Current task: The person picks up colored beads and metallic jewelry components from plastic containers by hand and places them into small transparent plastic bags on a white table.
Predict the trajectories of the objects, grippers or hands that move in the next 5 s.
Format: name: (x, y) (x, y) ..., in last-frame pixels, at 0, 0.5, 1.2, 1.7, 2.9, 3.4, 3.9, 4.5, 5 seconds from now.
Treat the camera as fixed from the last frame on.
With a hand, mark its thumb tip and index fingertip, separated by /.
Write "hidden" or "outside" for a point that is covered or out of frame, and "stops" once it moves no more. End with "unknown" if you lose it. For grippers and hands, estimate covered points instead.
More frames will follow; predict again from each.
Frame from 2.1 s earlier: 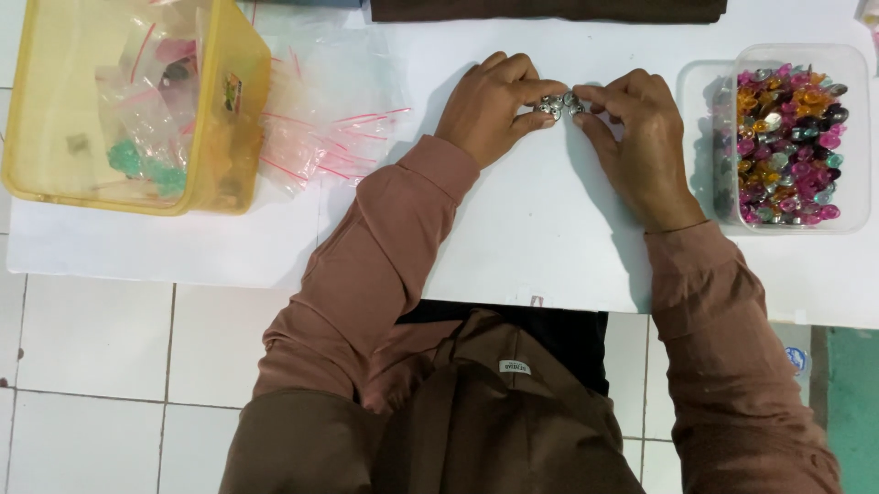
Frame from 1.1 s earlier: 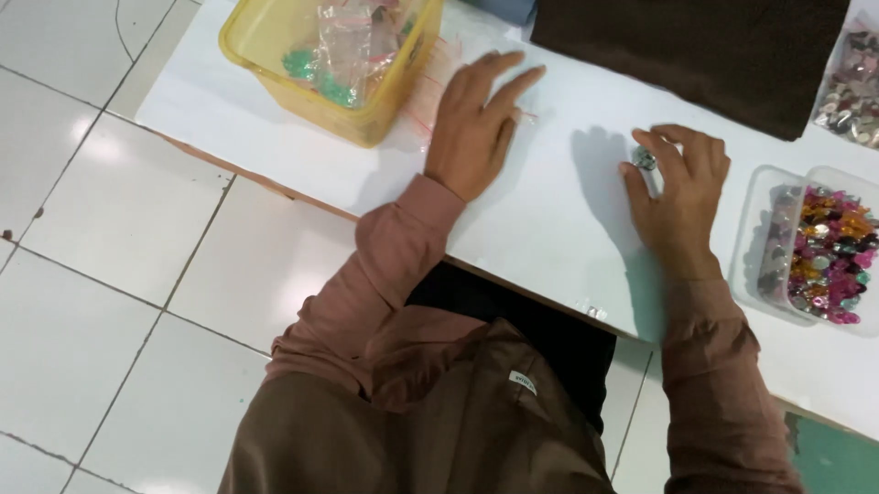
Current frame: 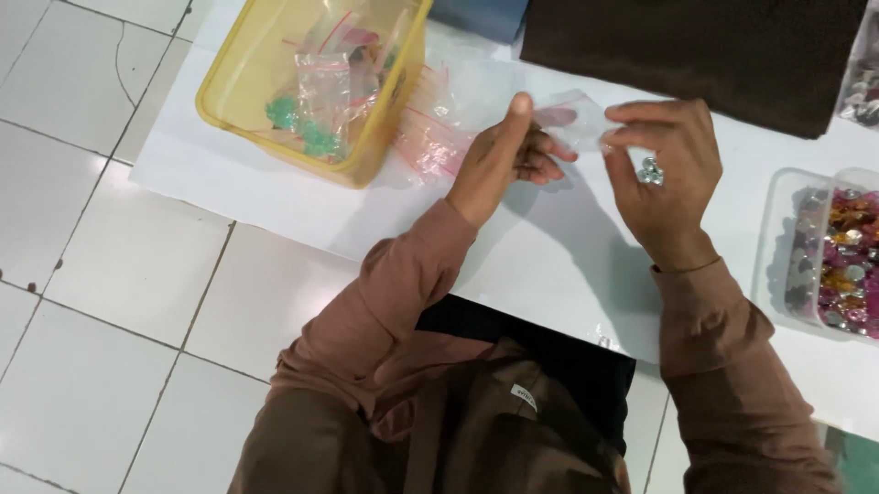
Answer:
small clear zip bag with red seal: (570, 121) (641, 152) (647, 171) (641, 180) (643, 170) (634, 153) (632, 157) (641, 134) (636, 140)
left hand: (519, 95)/(574, 118) (661, 140)/(666, 132) (654, 158)/(646, 153) (659, 155)/(650, 161) (627, 177)/(652, 149) (646, 170)/(659, 132) (644, 181)/(663, 138) (663, 158)/(660, 115) (656, 166)/(656, 123)
right hand: (614, 128)/(614, 140) (694, 148)/(715, 125) (688, 153)/(687, 146) (676, 150)/(684, 141) (624, 192)/(649, 167) (646, 167)/(657, 147) (651, 171)/(648, 173) (647, 187)/(638, 154) (661, 160)/(659, 144)

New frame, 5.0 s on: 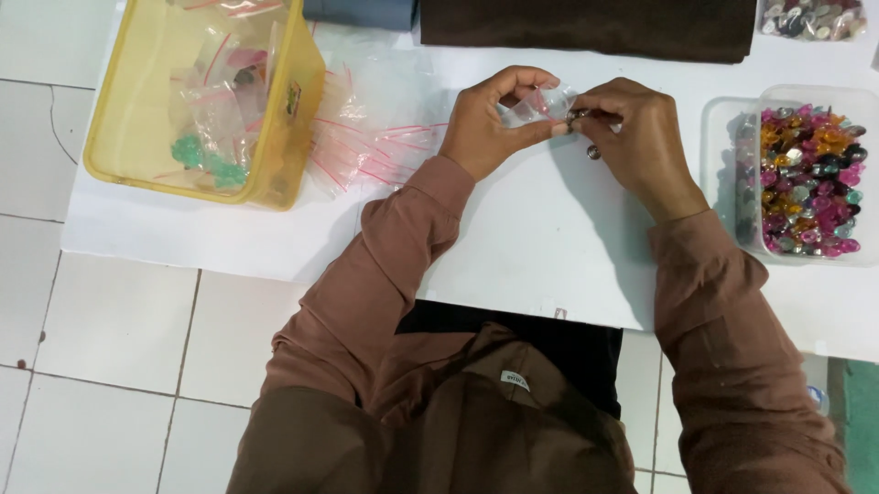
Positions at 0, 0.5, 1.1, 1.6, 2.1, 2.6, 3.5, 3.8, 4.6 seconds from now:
small clear zip bag with red seal: (538, 107) (540, 110) (531, 90) (538, 105) (548, 127) (543, 112) (545, 119) (546, 112) (560, 87)
bunch of silver buttons: (577, 119) (588, 96) hidden hidden hidden hidden hidden hidden (562, 126)
left hand: (563, 129)/(553, 85) (567, 136)/(559, 91) (557, 110)/(544, 72) (562, 127)/(552, 85) (572, 157)/(565, 109) (566, 138)/(558, 94) (567, 147)/(562, 103) (566, 134)/(564, 95) (558, 122)/(564, 95)
right hand: (577, 120)/(571, 104) (583, 96)/(582, 79) (566, 150)/(548, 122) (576, 147)/(564, 149) (578, 115)/(566, 118) (598, 157)/(580, 156) (597, 120)/(594, 117) (577, 87)/(575, 78) (575, 112)/(579, 92)

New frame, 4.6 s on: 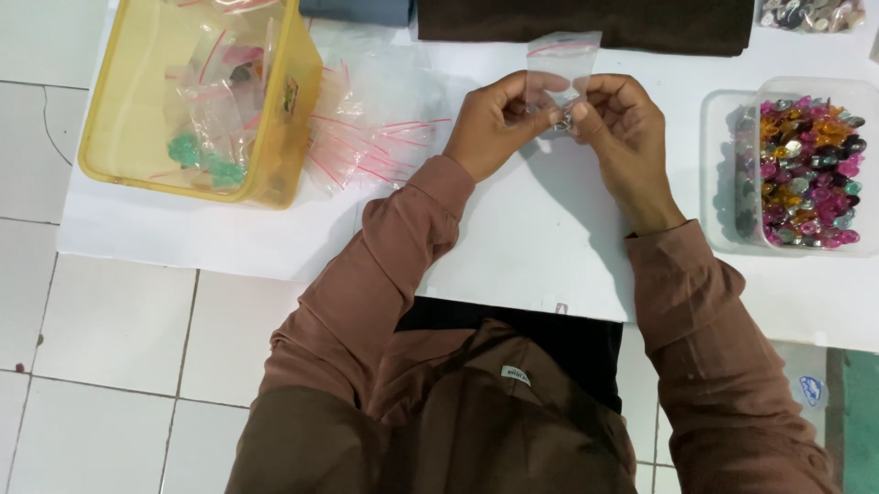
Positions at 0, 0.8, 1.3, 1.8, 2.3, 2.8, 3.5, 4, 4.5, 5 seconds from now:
small clear zip bag with red seal: (560, 80) (553, 110) (556, 119) (555, 122) (555, 125) (556, 116) (550, 82) (551, 128) (546, 123) (568, 88)
bunch of silver buttons: (563, 119) (546, 130) (545, 136) (546, 137) (542, 141) (542, 140) (570, 72) (578, 116) (576, 108) (590, 90)
left hand: (559, 116)/(564, 88) (550, 92)/(553, 90) (557, 96)/(555, 105) (559, 102)/(559, 100) (563, 106)/(555, 112) (553, 92)/(556, 74) (544, 87)/(562, 78) (542, 86)/(561, 65) (532, 106)/(554, 67) (528, 64)/(535, 38)
right hand: (576, 105)/(580, 85) (574, 105)/(578, 94) (582, 99)/(585, 102) (579, 100)/(581, 107) (572, 107)/(580, 116) (560, 111)/(559, 113) (578, 100)/(573, 88) (593, 102)/(600, 71) (565, 119)/(577, 75) (583, 101)/(589, 108)

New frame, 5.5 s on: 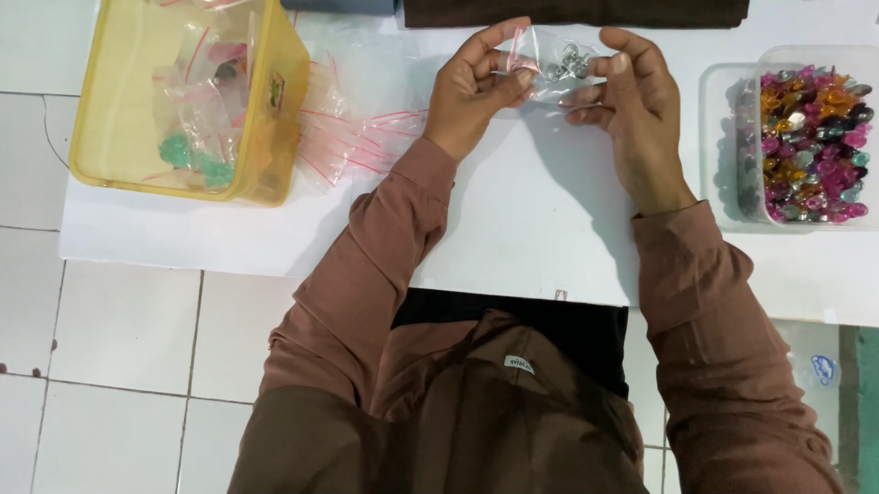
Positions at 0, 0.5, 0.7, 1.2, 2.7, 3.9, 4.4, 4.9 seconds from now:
small clear zip bag with red seal: (552, 63) (561, 113) (571, 117) (546, 107) (558, 95) (544, 112) (544, 103) (548, 68)
bunch of silver buttons: (569, 65) (569, 93) (570, 105) (546, 111) (557, 102) (544, 124) (534, 124) (547, 98)
left hand: (530, 75)/(522, 24) (540, 77)/(550, 48) (561, 116)/(565, 83) (544, 85)/(543, 80) (547, 89)/(544, 74) (557, 92)/(551, 96) (541, 74)/(538, 74) (545, 89)/(542, 68)
right hand: (619, 57)/(604, 38) (586, 71)/(595, 55) (580, 77)/(586, 61) (562, 92)/(574, 63) (585, 73)/(595, 55) (569, 93)/(574, 98) (537, 122)/(546, 116) (549, 105)/(557, 91)

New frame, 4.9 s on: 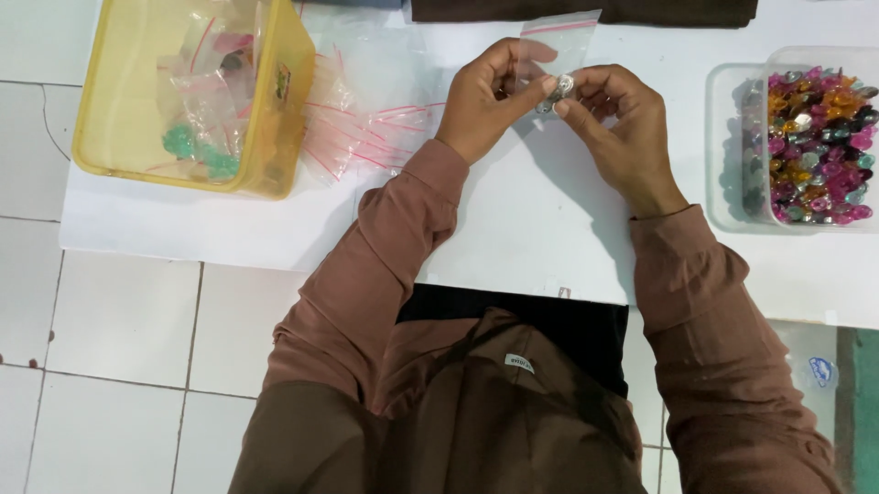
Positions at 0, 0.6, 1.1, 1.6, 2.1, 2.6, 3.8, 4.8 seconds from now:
small clear zip bag with red seal: (558, 63) (532, 96) (211, 101) (222, 88) (229, 111) stops
bunch of silver buttons: (556, 93) (526, 123) (237, 120) stops
left hand: (555, 84)/(552, 62) (518, 93)/(525, 66) (158, 57)/(173, 100) (235, 94)/(230, 46) (415, 100)/(420, 78) (710, 214)/(788, 160) (725, 235)/(795, 208) (724, 236)/(791, 210)
right hand: (558, 101)/(566, 87) (546, 115)/(547, 109) (284, 103)/(271, 83) (305, 162)/(263, 81) (552, 138)/(542, 107) outside/(869, 73) (845, 109)/(841, 87) (840, 131)/(832, 108)

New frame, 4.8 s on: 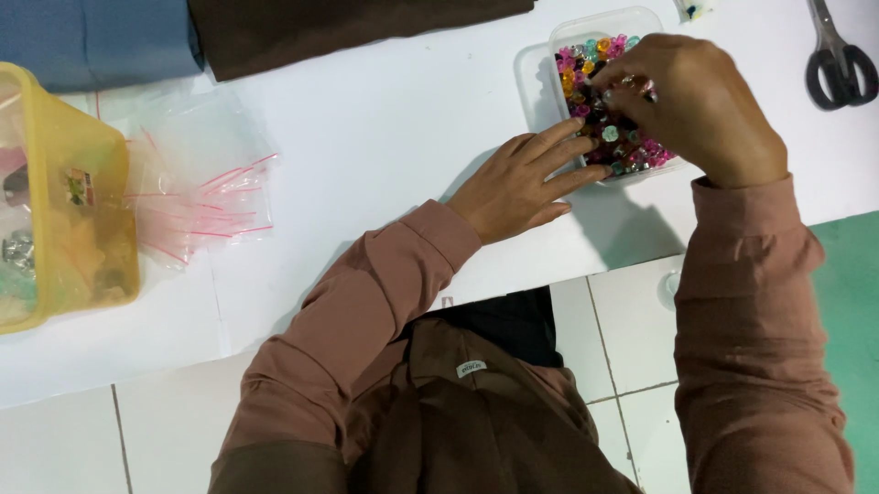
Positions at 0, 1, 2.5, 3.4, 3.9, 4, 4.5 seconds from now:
left hand: (568, 204)/(602, 170) (565, 203)/(603, 170) (481, 87)/(519, 79) (499, 105)/(511, 75) stops
right hand: (611, 93)/(598, 75) (620, 98)/(600, 92) (579, 68)/(565, 53) (622, 90)/(594, 73) (605, 93)/(589, 74) (606, 92)/(589, 73) (613, 64)/(604, 43)

